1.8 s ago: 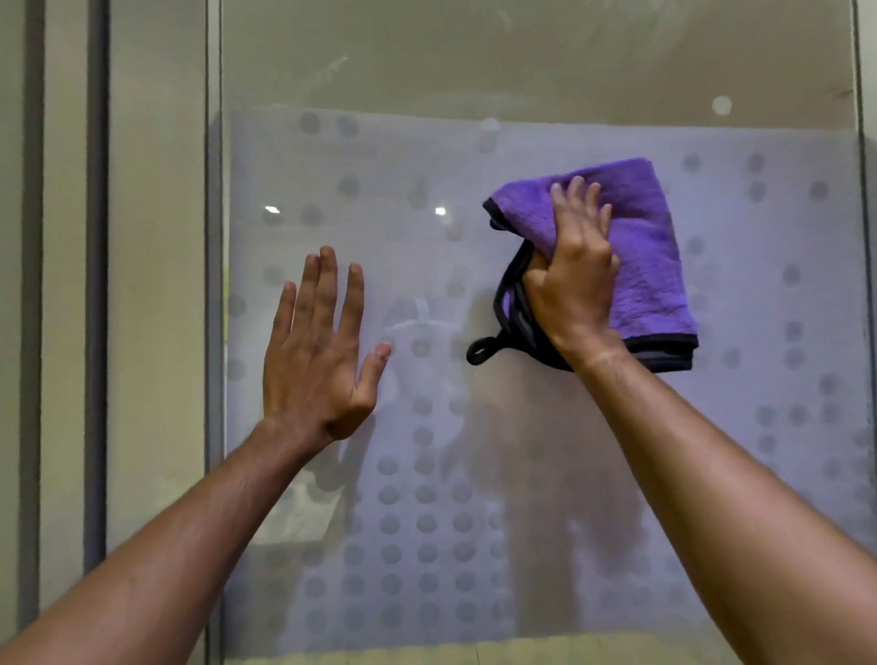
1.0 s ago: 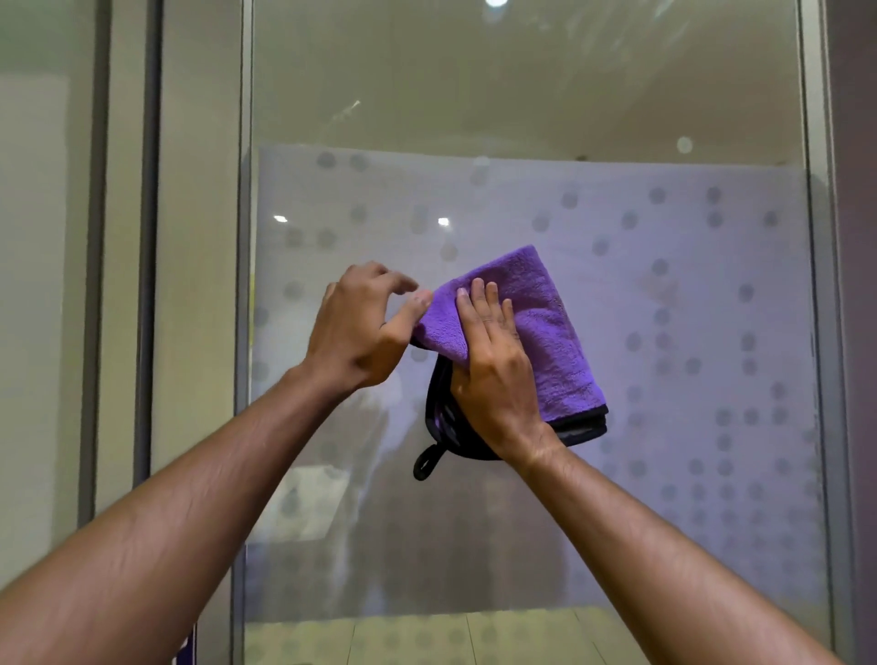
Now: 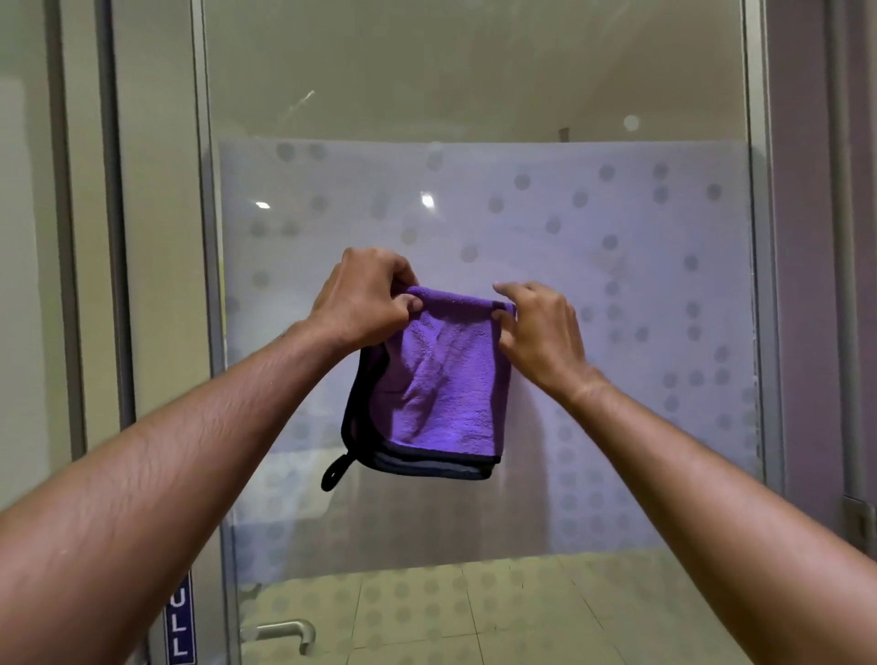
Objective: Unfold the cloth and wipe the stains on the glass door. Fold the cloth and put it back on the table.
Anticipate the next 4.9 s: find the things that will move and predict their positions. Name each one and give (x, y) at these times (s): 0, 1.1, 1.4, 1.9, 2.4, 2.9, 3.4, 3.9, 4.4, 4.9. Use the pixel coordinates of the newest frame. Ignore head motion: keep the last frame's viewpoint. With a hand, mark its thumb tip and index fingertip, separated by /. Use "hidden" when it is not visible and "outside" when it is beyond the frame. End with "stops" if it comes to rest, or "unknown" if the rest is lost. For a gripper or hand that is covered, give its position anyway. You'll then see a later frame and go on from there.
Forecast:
purple cloth with black trim: (432, 381) (434, 437) (415, 460) (396, 481) (96, 652) hidden hidden hidden hidden hidden
left hand: (416, 297)/(416, 288) (368, 361)/(362, 352) (349, 379)/(340, 370) (312, 396)/(304, 391) outside unknown
right hand: (502, 311)/(499, 283) (497, 343)/(497, 330) (489, 361)/(481, 352) (463, 379)/(453, 369) (237, 461)/(230, 444) unknown

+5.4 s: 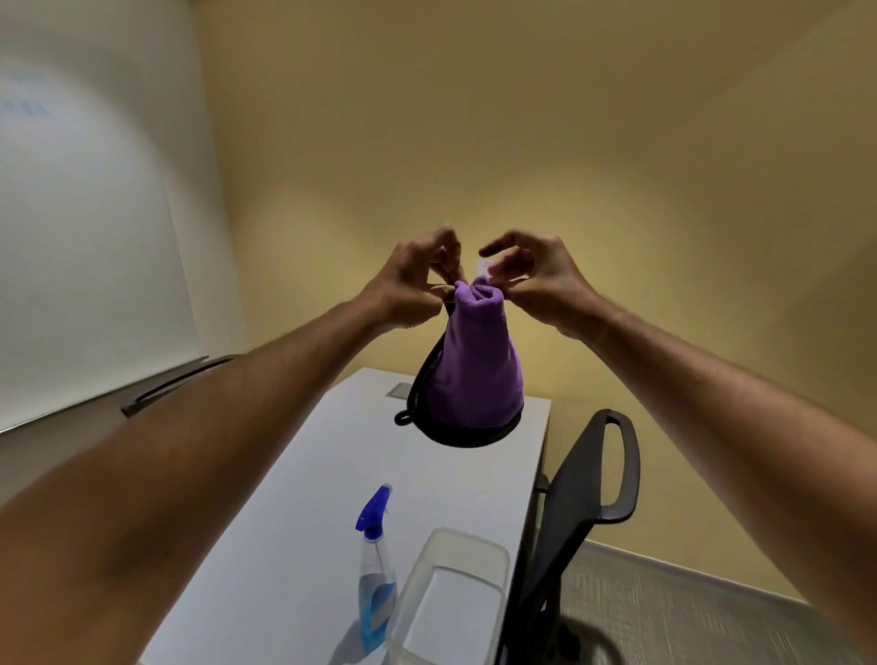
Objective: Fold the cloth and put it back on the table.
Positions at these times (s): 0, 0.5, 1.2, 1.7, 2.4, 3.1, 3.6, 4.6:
purple cloth with black trim: (469, 370) (473, 355) (490, 354) (446, 323) (444, 369) (452, 406) (463, 447) (464, 546)
left hand: (446, 294)/(452, 267) (460, 282)/(460, 256) (459, 292)/(459, 257) (407, 270)/(391, 240) (407, 350)/(414, 324) (421, 391)/(415, 379) (440, 432)/(432, 424) (452, 523)/(437, 523)
right hand: (483, 291)/(485, 262) (486, 292)/(482, 262) (507, 319)/(498, 280) (468, 363)/(461, 350) (478, 377)/(478, 367) (490, 408)/(496, 397) (494, 449)/(506, 441) (483, 543)/(492, 544)

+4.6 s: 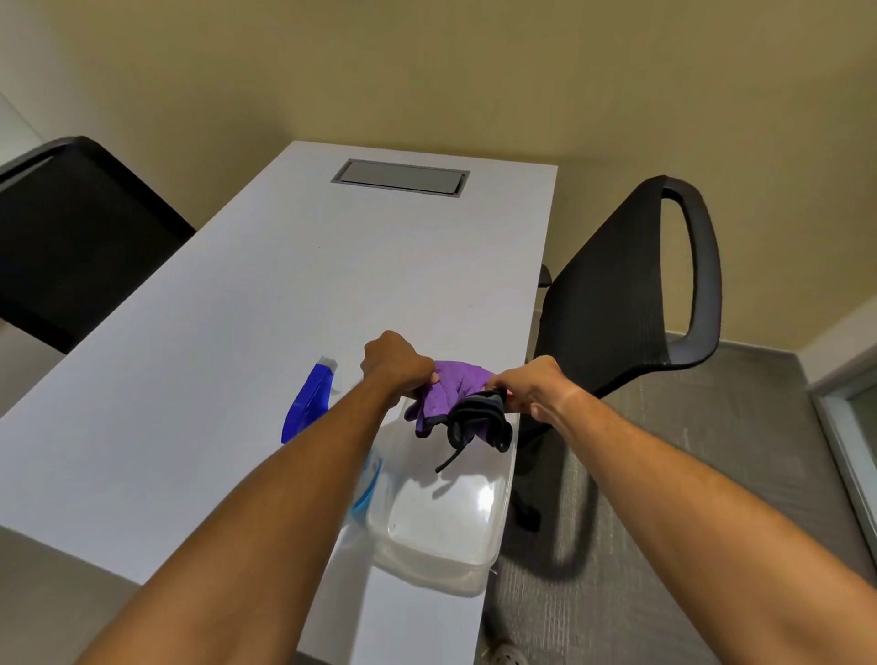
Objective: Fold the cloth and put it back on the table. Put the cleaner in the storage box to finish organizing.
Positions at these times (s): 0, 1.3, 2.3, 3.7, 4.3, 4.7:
spray bottle with blue trigger head: (326, 425) (326, 425) (326, 425) (338, 446) (301, 413) (336, 390)
left hand: (441, 375)/(420, 376) (461, 412)/(438, 348) (384, 540)/(370, 448) (320, 454)/(339, 428) (278, 428)/(291, 396) (309, 404)/(320, 364)
right hand: (486, 395)/(496, 391) (472, 404)/(506, 357) (384, 524)/(457, 443) (302, 461)/(350, 458) (276, 439)/(324, 420) (312, 421)/(362, 388)

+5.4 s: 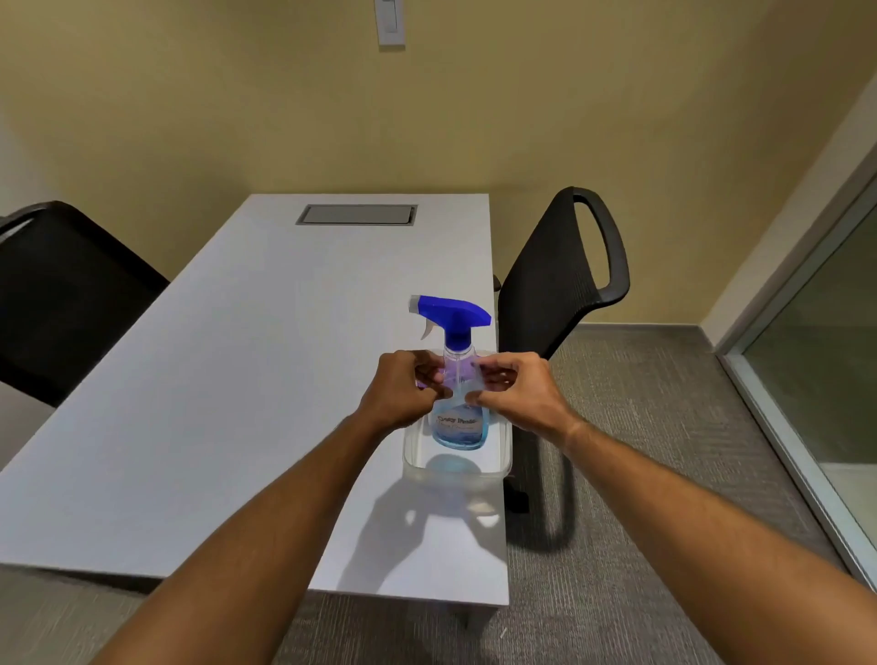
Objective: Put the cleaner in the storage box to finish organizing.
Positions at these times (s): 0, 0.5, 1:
spray bottle with blue trigger head: (458, 377) (448, 413) (449, 416)
left hand: (451, 394)/(444, 369) (444, 427)/(436, 409) (443, 432)/(437, 414)
right hand: (467, 401)/(474, 364) (460, 438)/(463, 400) (460, 443)/(464, 405)

